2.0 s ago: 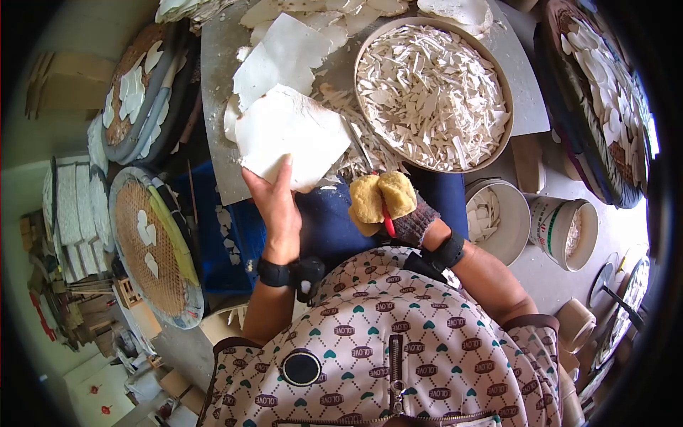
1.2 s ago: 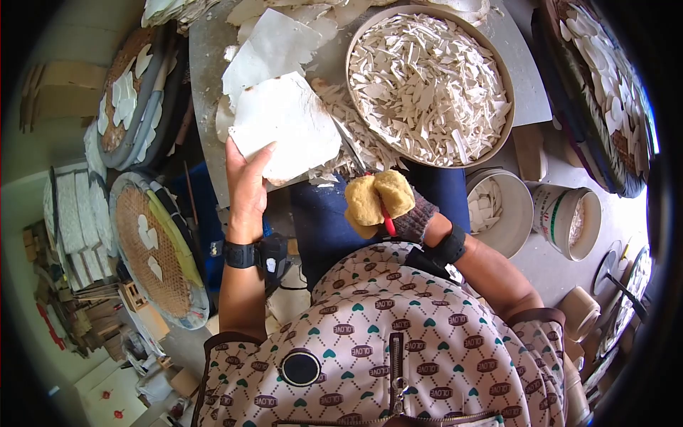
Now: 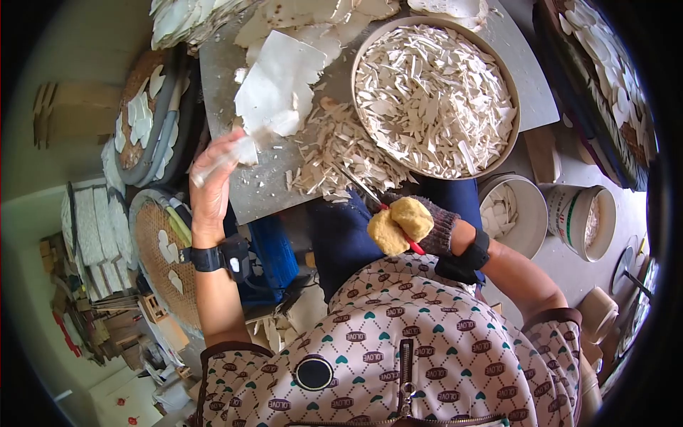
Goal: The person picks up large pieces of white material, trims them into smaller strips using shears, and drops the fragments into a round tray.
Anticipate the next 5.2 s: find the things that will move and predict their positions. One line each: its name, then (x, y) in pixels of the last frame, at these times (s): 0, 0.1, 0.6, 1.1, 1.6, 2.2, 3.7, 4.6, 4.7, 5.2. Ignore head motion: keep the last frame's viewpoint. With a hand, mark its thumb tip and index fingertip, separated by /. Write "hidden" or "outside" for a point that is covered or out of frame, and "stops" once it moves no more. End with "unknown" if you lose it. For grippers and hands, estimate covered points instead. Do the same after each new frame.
red shears with yellow padded handles: (384, 209) (378, 209) (370, 203) (374, 209) (377, 185) (384, 186) (373, 194) (376, 203) (374, 203) (371, 198)
large white sheet with browned edges: (243, 147) (264, 157) (281, 166) (288, 166) (266, 129) (287, 153) (294, 153) (238, 140) (258, 152) (285, 165)
left hand: (238, 160)/(237, 147) (238, 157)/(238, 155) (258, 164)/(260, 170) (260, 156)/(262, 151) (258, 162)/(250, 140) (275, 184)/(264, 158) (279, 181)/(251, 153) (225, 173)/(218, 154) (230, 175)/(226, 164) (259, 173)/(261, 177)
right hand: (398, 219)/(382, 214) (398, 210)/(377, 209) (397, 203)/(374, 204) (398, 219)/(371, 216) (382, 203)/(366, 199) (381, 208)/(369, 206) (382, 220)/(363, 206) (394, 204)/(373, 206) (394, 203)/(370, 205) (397, 206)/(368, 200)

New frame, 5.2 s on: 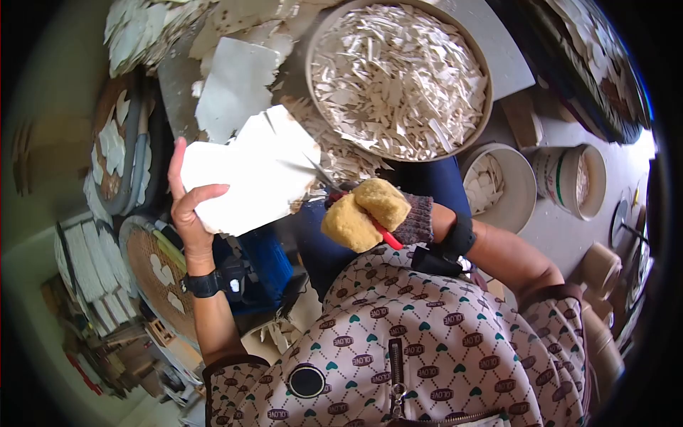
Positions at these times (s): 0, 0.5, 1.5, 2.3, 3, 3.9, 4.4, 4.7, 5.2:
red shears with yellow padded handles: (341, 195) (351, 170) (340, 189) (345, 181) stops
large white sheet with browned edges: (248, 176) (220, 131) (256, 174) (275, 170) (271, 169) (286, 181) (288, 185) (275, 173) (281, 173)
left hand: (223, 189)/(225, 194) (216, 177)/(212, 166) (248, 197)/(215, 193) (260, 187)/(227, 172) (255, 185)/(225, 172) (262, 187)/(240, 159) (264, 189)/(246, 156) (254, 199)/(233, 181) (275, 199)/(250, 176)
right hand: (370, 199)/(339, 198) (356, 196)/(343, 192) (340, 220)/(329, 207) (343, 212)/(334, 199) (342, 217)/(335, 207) (346, 206)/(338, 206) (352, 217)/(338, 204) (343, 211)/(334, 201) (345, 216)/(336, 200)

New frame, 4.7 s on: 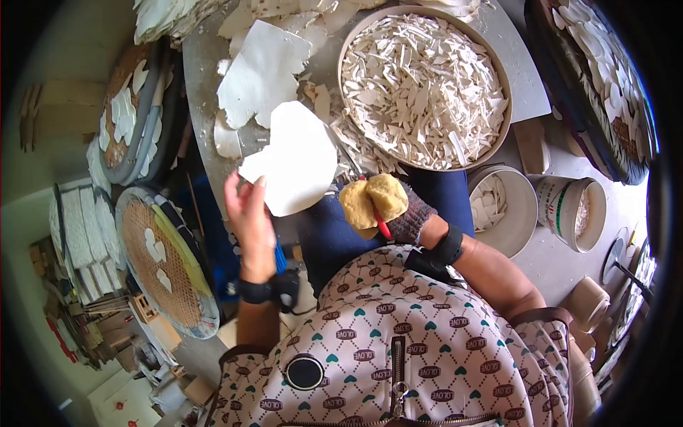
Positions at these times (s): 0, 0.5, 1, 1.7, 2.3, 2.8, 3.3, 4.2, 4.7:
red shears with yellow padded handles: (363, 179) (365, 176) (369, 177) (369, 187) (353, 208) (368, 192) (365, 180) (354, 186) (358, 182)
large white sheet with browned edges: (293, 160) (301, 161) (311, 172) (296, 184) hidden hidden hidden hidden hidden
narrow white offcut strip: hidden hidden hidden hidden hidden (306, 98) (327, 146) (312, 141) (323, 146)
left hand: (269, 183)/(249, 162) (292, 186)/(269, 159) (295, 192)/(277, 159) (276, 195)/(271, 157) (209, 116)/(214, 110) (291, 112)/(289, 107) (311, 156)/(305, 143) (308, 146)/(299, 133) (319, 149)/(313, 133)
right hand: (357, 207)/(348, 197) (358, 213)/(351, 196) (363, 208)/(355, 198) (372, 207)/(360, 208) (355, 224)/(339, 217) (377, 208)/(366, 202) (363, 203)/(349, 197) (349, 221)/(339, 205) (351, 219)/(345, 204)

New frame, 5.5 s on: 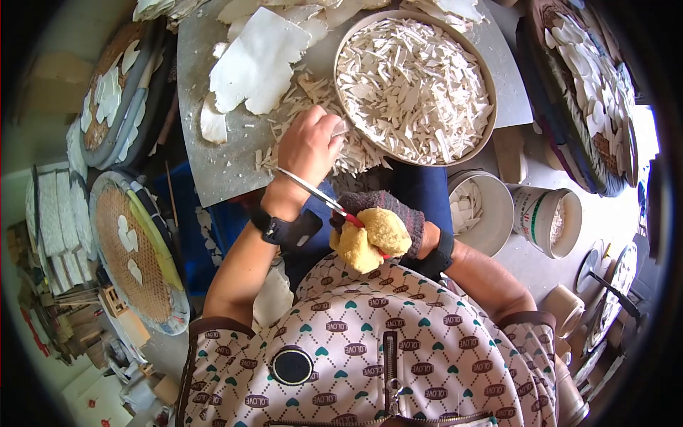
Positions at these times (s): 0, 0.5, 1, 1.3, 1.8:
red shears with yellow padded handles: (352, 219) (360, 181) (352, 175) (350, 182) (346, 183)
small white offcut chip: (339, 127) (289, 110) (316, 130) (307, 141) hidden
left hand: (335, 131)/(338, 121) (282, 115)/(286, 111) (312, 129)/(310, 123) (301, 139)/(301, 136) (240, 94)/(229, 77)
right hand: (353, 244)/(344, 225) (364, 198)/(351, 193) (353, 198)/(338, 190) (347, 212)/(343, 200) (347, 218)/(344, 197)

